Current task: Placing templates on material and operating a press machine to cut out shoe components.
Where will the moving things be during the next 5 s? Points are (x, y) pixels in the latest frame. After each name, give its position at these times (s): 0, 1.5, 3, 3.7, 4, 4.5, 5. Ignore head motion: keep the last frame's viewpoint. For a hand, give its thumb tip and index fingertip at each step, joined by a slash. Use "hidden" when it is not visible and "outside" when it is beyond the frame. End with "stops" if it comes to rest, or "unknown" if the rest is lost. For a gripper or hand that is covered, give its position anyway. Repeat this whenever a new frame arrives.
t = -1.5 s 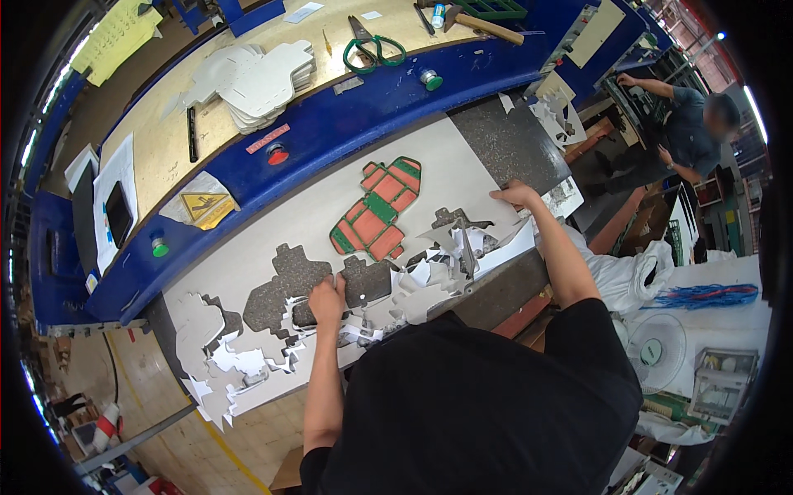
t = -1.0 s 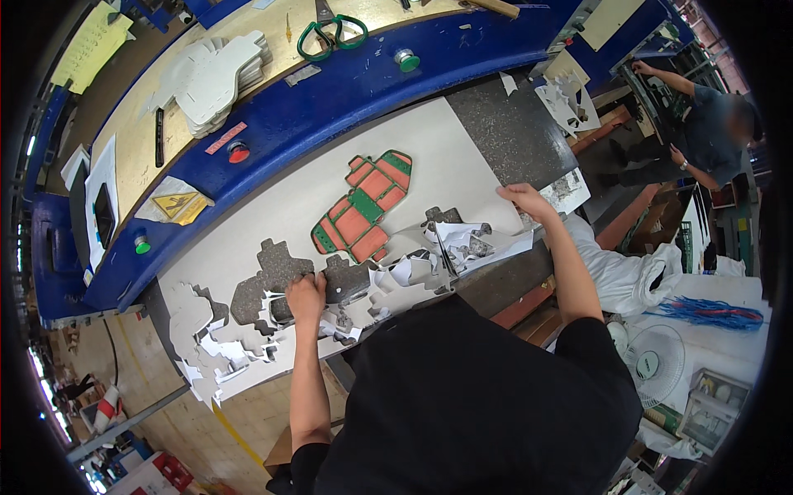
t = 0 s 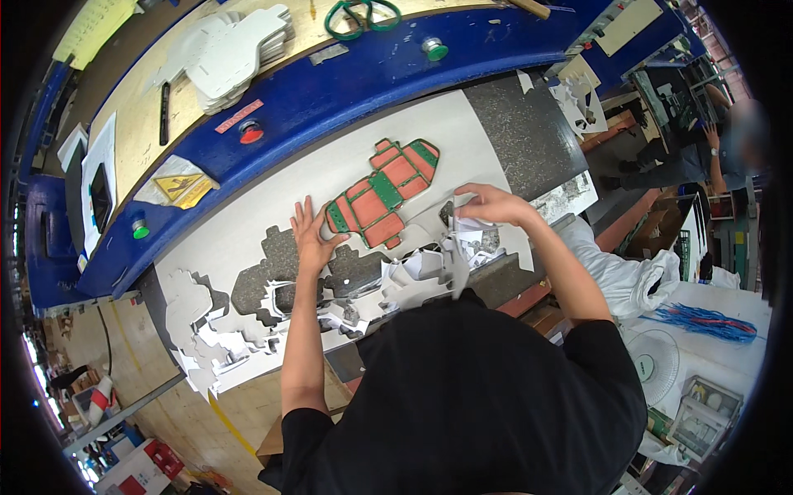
green and orange cutting die: (384, 192) (399, 200) (409, 182) (407, 182) (393, 178) (412, 197) (412, 198)
left hand: (347, 239)/(329, 203) (360, 242)/(345, 204) (395, 308)/(378, 305) (439, 289)/(426, 273) (453, 310)/(445, 307) (368, 250)/(346, 216) (371, 251)/(356, 217)
right hand: (455, 211)/(457, 199) (460, 178)/(452, 158) (490, 245)/(491, 230) (386, 191)/(415, 142) (404, 206)/(379, 161) (426, 223)/(388, 186) (468, 207)/(458, 167)

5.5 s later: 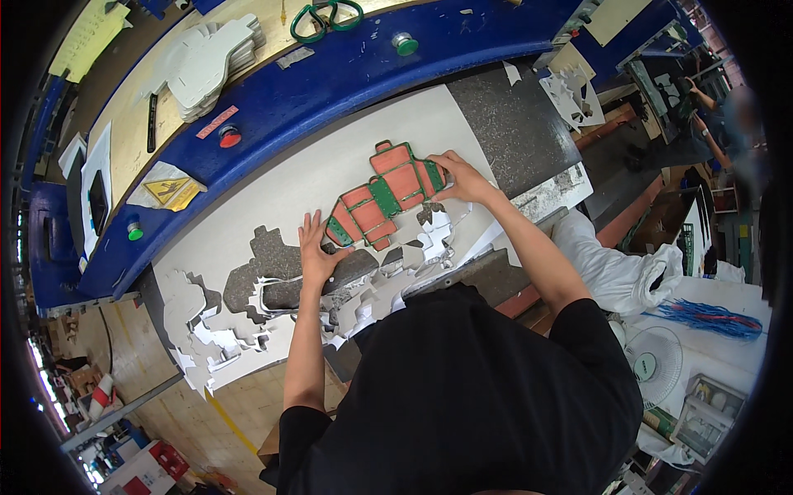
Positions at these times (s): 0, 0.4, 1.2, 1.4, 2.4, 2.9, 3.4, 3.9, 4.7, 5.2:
green and orange cutting die: (385, 196) (378, 196) (382, 199) (383, 199) (375, 195) (390, 187) (398, 189) (375, 201) (361, 204) (356, 210)
left hand: (351, 251)/(331, 219) (348, 254)/(327, 222) (352, 252)/(333, 224) (352, 253)/(333, 225) (351, 253)/(331, 224) (352, 249)/(331, 220) (355, 251)/(332, 222) (345, 250)/(324, 223) (329, 249)/(310, 223) (332, 245)/(312, 218)
right hand: (436, 201)/(426, 160) (439, 209)/(442, 177) (436, 190)/(435, 159) (438, 192)/(436, 160) (440, 195)/(436, 158) (436, 189)/(431, 153) (439, 193)/(433, 155) (440, 202)/(438, 164) (430, 204)/(428, 168) (436, 205)/(435, 169)

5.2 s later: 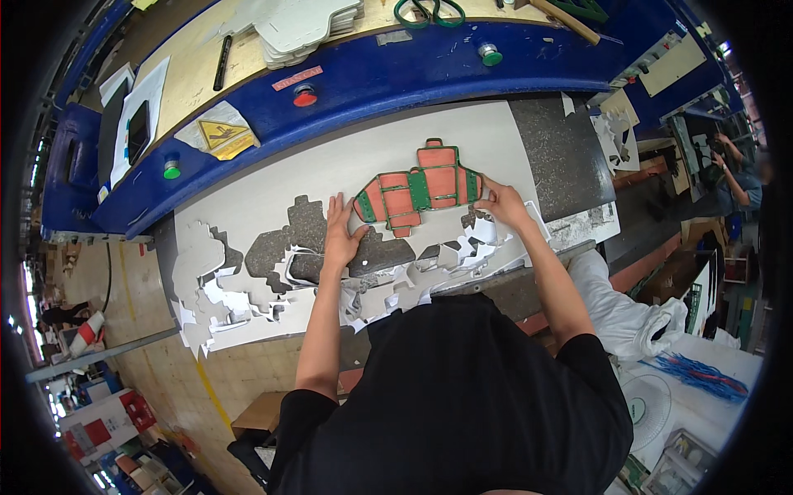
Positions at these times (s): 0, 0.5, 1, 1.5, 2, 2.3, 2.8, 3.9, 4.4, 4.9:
green and orange cutting die: (418, 189) (412, 189) (408, 185) (403, 187) (399, 186) (381, 182) (338, 134) (338, 134) hidden hidden
large grey cardboard sheets with cutouts: (359, 223) (359, 223) (359, 223) (359, 223) (359, 223) (359, 223) (348, 236) (341, 215) (336, 217) (338, 207)
dark speckled sliding press table: (387, 250) (387, 250) (387, 250) (387, 250) (387, 250) (387, 250) (387, 250) (355, 192) (354, 189) (362, 189)
left hand: (367, 228)/(353, 197) (357, 233)/(346, 207) (360, 231)/(349, 203) (361, 229)/(349, 201) (361, 231)/(346, 202) (355, 234)/(345, 222) (391, 276)/(377, 285) (374, 236)/(352, 226) (375, 231)/(353, 223) (362, 227)/(347, 222)
right hand: (475, 208)/(479, 174) (466, 206)/(466, 171) (470, 204)/(472, 172) (469, 201)/(472, 171) (469, 202)/(472, 171) (474, 205)/(476, 174) (482, 184)/(475, 166) (502, 75)/(494, 88) (493, 120)/(491, 138) (443, 236)/(446, 215)

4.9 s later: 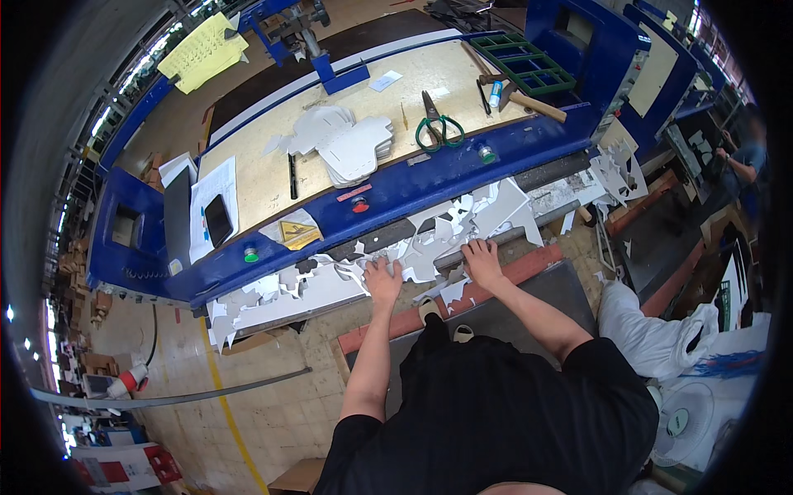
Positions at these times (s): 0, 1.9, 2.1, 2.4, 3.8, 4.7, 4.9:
green and orange cutting die: hidden (383, 158) (419, 147) (498, 162) (505, 167) (565, 143) (548, 130)
large grey cardboard sheets with cutouts: (378, 254) (383, 260) (383, 260) (383, 260) (383, 260) (413, 253) (414, 251)
grey cut cardboard blank: hidden (389, 211) (389, 211) (423, 211) (242, 281) hidden hidden
dark speckled sliding press table: (396, 235) (439, 234) stops
left hand: (397, 262)/(385, 261) (372, 223)/(362, 210) (376, 228)/(374, 226) (415, 263)/(419, 262) (226, 305)/(212, 307) (483, 241)/(476, 237) (481, 241)/(476, 235)
right hand: (464, 267)/(464, 248) (424, 220)/(402, 187) (475, 201)/(461, 156) (531, 176)/(548, 155) (531, 180)/(550, 151) (578, 170)/(587, 146) (545, 205)/(525, 168)

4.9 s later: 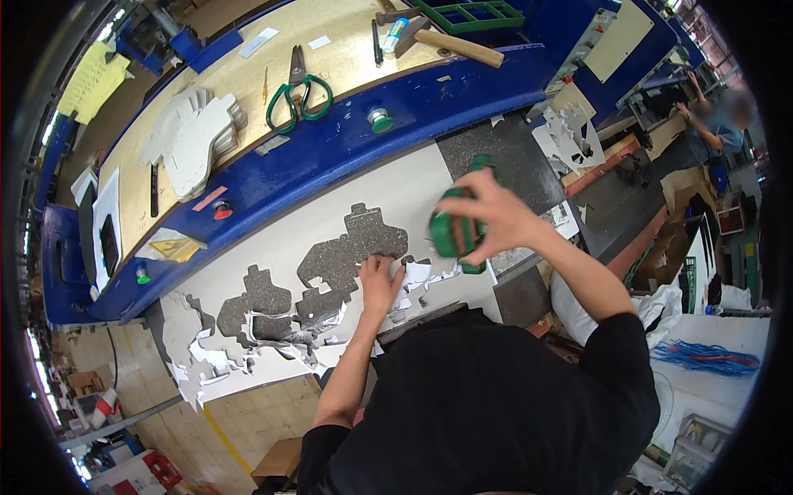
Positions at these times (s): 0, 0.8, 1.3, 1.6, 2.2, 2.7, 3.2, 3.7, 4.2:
green and orange cutting die: (462, 219) (414, 204) (420, 197) (421, 196) (408, 183) (398, 181) (400, 174) (395, 167) (408, 178)
large grey cardboard sheets with cutouts: (328, 272) (322, 278) (325, 277) (328, 277) (326, 278) (316, 276) (305, 268) stops
left hand: (399, 270)/(393, 262) (365, 298)/(362, 291) (402, 271)/(398, 257) (404, 270)/(400, 256) (386, 321)/(380, 310) (358, 293)/(353, 281) (363, 210)/(348, 176) (361, 197)/(344, 169) (393, 241)/(384, 223)
right hand: (472, 254)/(444, 209) (408, 218)/(422, 174) (406, 216)/(433, 172) (406, 213)/(434, 173) (402, 204)/(394, 164) (399, 191)/(425, 170) (412, 202)/(427, 183) (408, 197)/(410, 180) (393, 174)/(426, 164)

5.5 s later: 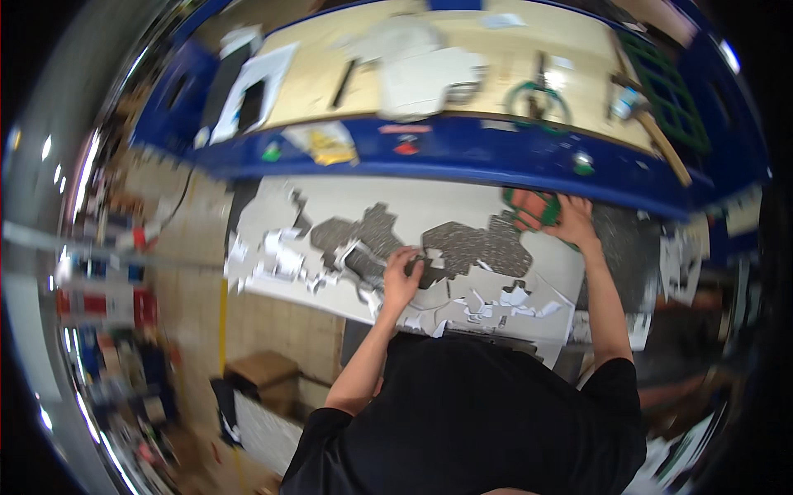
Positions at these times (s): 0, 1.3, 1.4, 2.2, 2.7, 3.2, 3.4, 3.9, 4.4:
green and orange cutting die: (540, 208) (444, 212) (442, 214) (438, 221) (438, 221) (438, 221) (438, 221) (434, 218) (427, 221)
small stack of grey cut cardboard blanks: (266, 213) (266, 207) (261, 206) (288, 222) (263, 147) (390, 51) stops
left hand: (419, 262)/(416, 251) (249, 229)/(242, 207) (244, 227)/(240, 205) (294, 223)/(287, 213) (204, 193)/(191, 184) (308, 234)/(298, 216) (302, 227)/(297, 223) (306, 224)/(303, 229) (308, 244)/(305, 244)
right hand: (549, 232)/(557, 187) (377, 238)/(380, 188) (375, 238)/(380, 188) (304, 223)/(319, 206) (279, 161)/(295, 153) (426, 71)/(460, 112) (375, 185)/(395, 198) (393, 240)/(405, 193) (374, 238)/(380, 197)

